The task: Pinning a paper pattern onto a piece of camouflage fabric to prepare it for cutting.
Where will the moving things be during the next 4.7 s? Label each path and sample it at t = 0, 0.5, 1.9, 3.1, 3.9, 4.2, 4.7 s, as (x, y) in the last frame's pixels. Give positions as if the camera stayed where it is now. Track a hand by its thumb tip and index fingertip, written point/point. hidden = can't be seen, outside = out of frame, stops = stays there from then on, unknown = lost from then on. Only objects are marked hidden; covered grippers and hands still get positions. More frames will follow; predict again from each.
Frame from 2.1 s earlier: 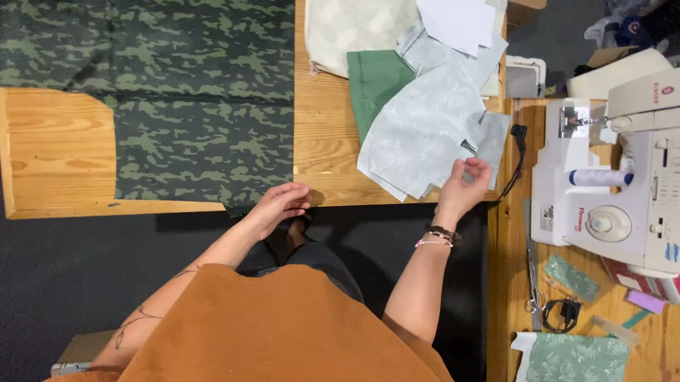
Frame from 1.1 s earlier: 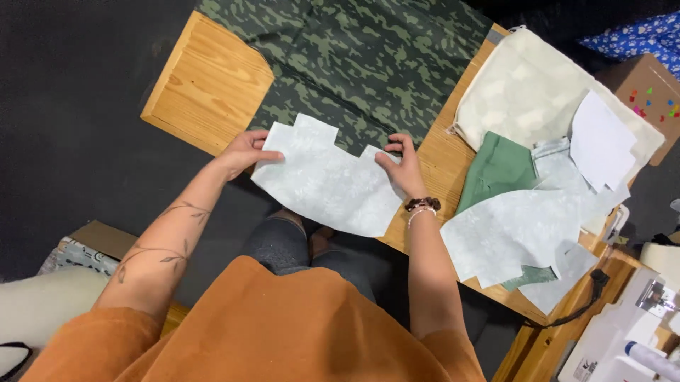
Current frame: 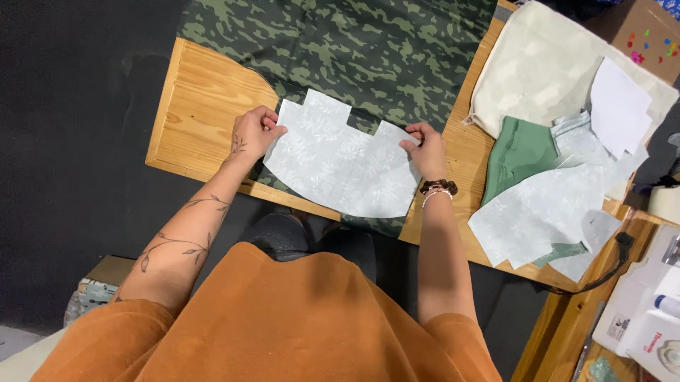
left hand: (282, 130)/(277, 121) (281, 136)/(278, 126) (261, 175)/(258, 154) (255, 174)/(249, 167) stops
right hand: (401, 143)/(407, 130) (408, 137)/(425, 124) (373, 203)/(380, 194) (398, 221)/(402, 225) (392, 220)/(403, 215) (356, 181)/(385, 166) (344, 178)/(377, 157)

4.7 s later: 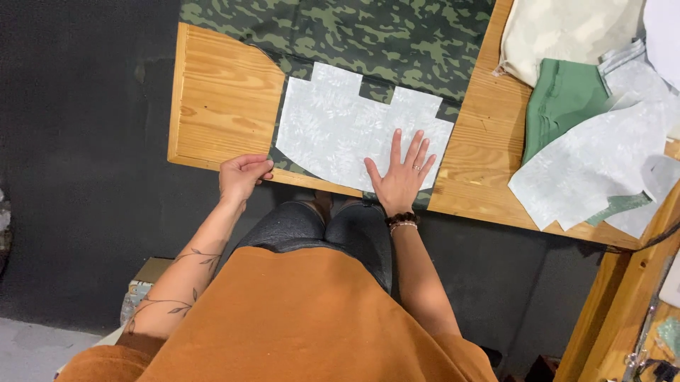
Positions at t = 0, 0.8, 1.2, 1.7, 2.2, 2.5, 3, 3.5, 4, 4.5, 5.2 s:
left hand: (272, 165)/(265, 157) (283, 121)/(279, 114) (284, 121)/(281, 112) (280, 129)/(275, 116) (280, 137)/(275, 125) (279, 139)/(273, 126) (279, 136)/(273, 124) (291, 75)/(282, 72) (292, 79)/(282, 74) (293, 78)/(283, 74) (285, 91)/(280, 76)
right hand: (365, 157)/(398, 130) (368, 159)/(397, 132) (371, 157)/(397, 132) (375, 158)/(397, 133) (402, 131)/(416, 119) (447, 145)/(456, 147) (447, 142)/(451, 146) (449, 142)/(451, 146) (451, 141)/(455, 144) (456, 117)/(461, 124) (467, 125)/(467, 121)

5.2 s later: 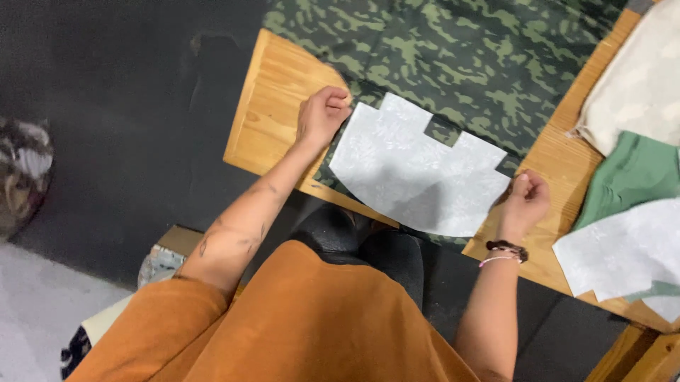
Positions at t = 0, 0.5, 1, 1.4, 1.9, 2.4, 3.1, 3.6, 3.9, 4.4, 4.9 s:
left hand: (349, 112)/(346, 95) (376, 169)/(384, 145) (368, 166)/(377, 144) (364, 165)/(374, 145) (378, 231)/(397, 211) (395, 212)/(395, 209) (370, 224)/(394, 210) (426, 214)/(440, 194) (432, 202)/(451, 182) (430, 203)/(450, 181) (426, 202)/(445, 177)
right hand: (526, 177)/(527, 174) (450, 227)/(460, 216) (427, 226)/(454, 211) (426, 228)/(453, 212) (401, 229)/(404, 221) (425, 220)/(425, 217) (412, 238)/(414, 223) (439, 204)/(453, 192) (445, 190)/(477, 179) (442, 189)/(481, 176) (443, 198)/(461, 184)

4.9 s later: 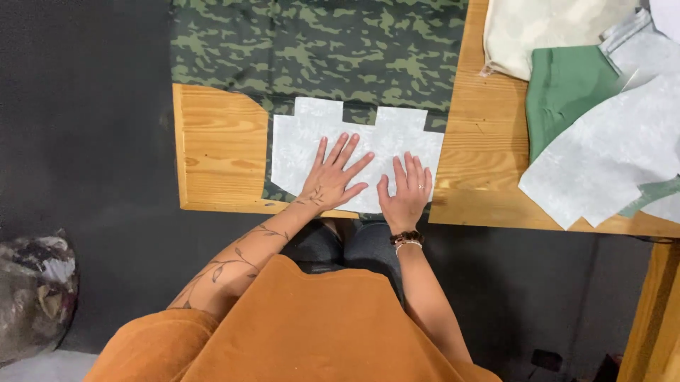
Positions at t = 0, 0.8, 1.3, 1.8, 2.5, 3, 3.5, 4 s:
left hand: (368, 184)/(375, 155) (367, 183)/(374, 154) (349, 149)/(351, 125) (352, 155)/(329, 100) (350, 150)/(337, 103) (325, 168)/(323, 143) (328, 195)/(321, 176) (355, 225)/(323, 188)
right hand: (385, 175)/(394, 157) (376, 161)/(385, 139) (371, 141)/(376, 114) (370, 144)/(382, 110) (369, 142)/(379, 109) (372, 142)/(387, 112) (481, 152)/(489, 144) (485, 130)/(486, 117)

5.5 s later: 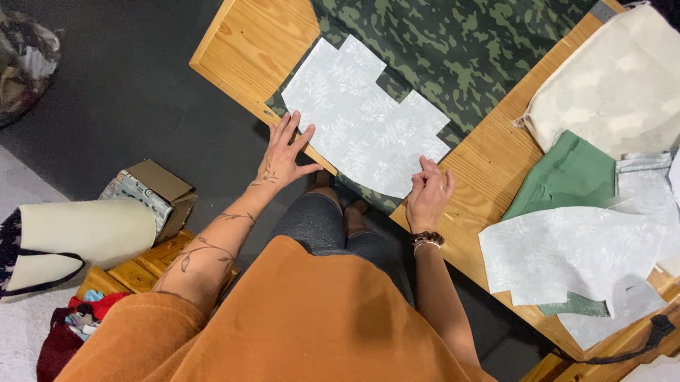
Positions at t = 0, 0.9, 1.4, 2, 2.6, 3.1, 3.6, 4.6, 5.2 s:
left hand: (323, 168)/(316, 127) (384, 139)/(395, 116) (414, 138)/(432, 107) (409, 124)/(420, 91) (375, 100)/(377, 56) stops
right hand: (413, 174)/(419, 178) (411, 130)/(417, 136) (415, 125)/(419, 132) (419, 123)/(422, 132) (418, 126)/(421, 135) (427, 126)/(420, 133) stops

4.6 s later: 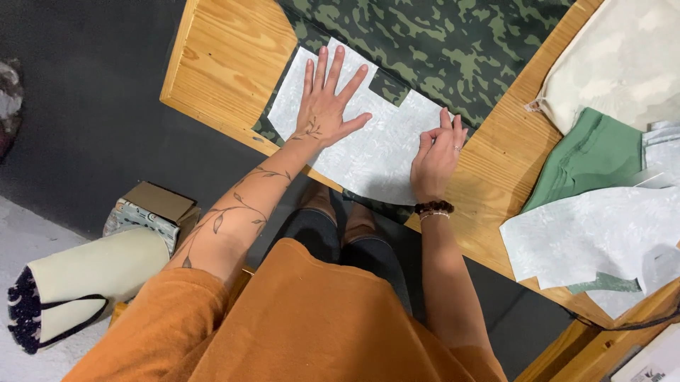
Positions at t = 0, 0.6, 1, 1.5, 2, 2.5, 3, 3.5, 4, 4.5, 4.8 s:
small sewing pin: hidden hidden hidden hidden hidden hidden hidden (440, 126) (443, 112) stops
left hand: (373, 113)/(366, 66) (374, 113)/(367, 65) (374, 114)/(367, 65) (394, 128)/(399, 102) (418, 150)/(436, 118) (416, 152)/(438, 119) (415, 159)/(441, 130) (414, 159)/(440, 131) (414, 160)/(440, 132) (410, 162)/(435, 114) (409, 161)/(433, 109)
right hand: (429, 132)/(427, 141) (429, 130)/(427, 140) (429, 130)/(427, 138) (425, 128)/(429, 135) (424, 128)/(430, 136) (442, 131)/(442, 137) (441, 129)/(443, 136) (436, 125)/(437, 125) (448, 115)/(446, 114) stops

